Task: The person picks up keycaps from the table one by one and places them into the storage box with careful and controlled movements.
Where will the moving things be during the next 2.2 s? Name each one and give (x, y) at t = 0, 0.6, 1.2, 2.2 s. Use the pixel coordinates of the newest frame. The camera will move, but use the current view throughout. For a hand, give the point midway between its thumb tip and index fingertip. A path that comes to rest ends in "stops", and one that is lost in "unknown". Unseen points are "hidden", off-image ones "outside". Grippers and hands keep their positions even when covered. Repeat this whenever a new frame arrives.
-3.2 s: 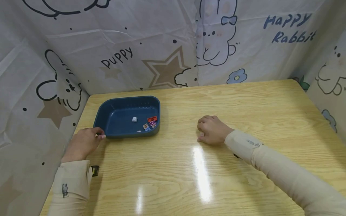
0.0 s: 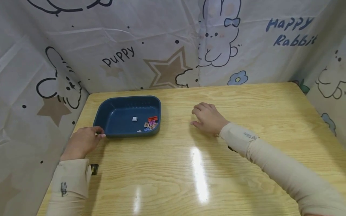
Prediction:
small pale patterned keycap: (217, 136) (217, 133) (200, 127) hidden
right hand: (187, 118) (211, 133) (194, 126) (147, 118)

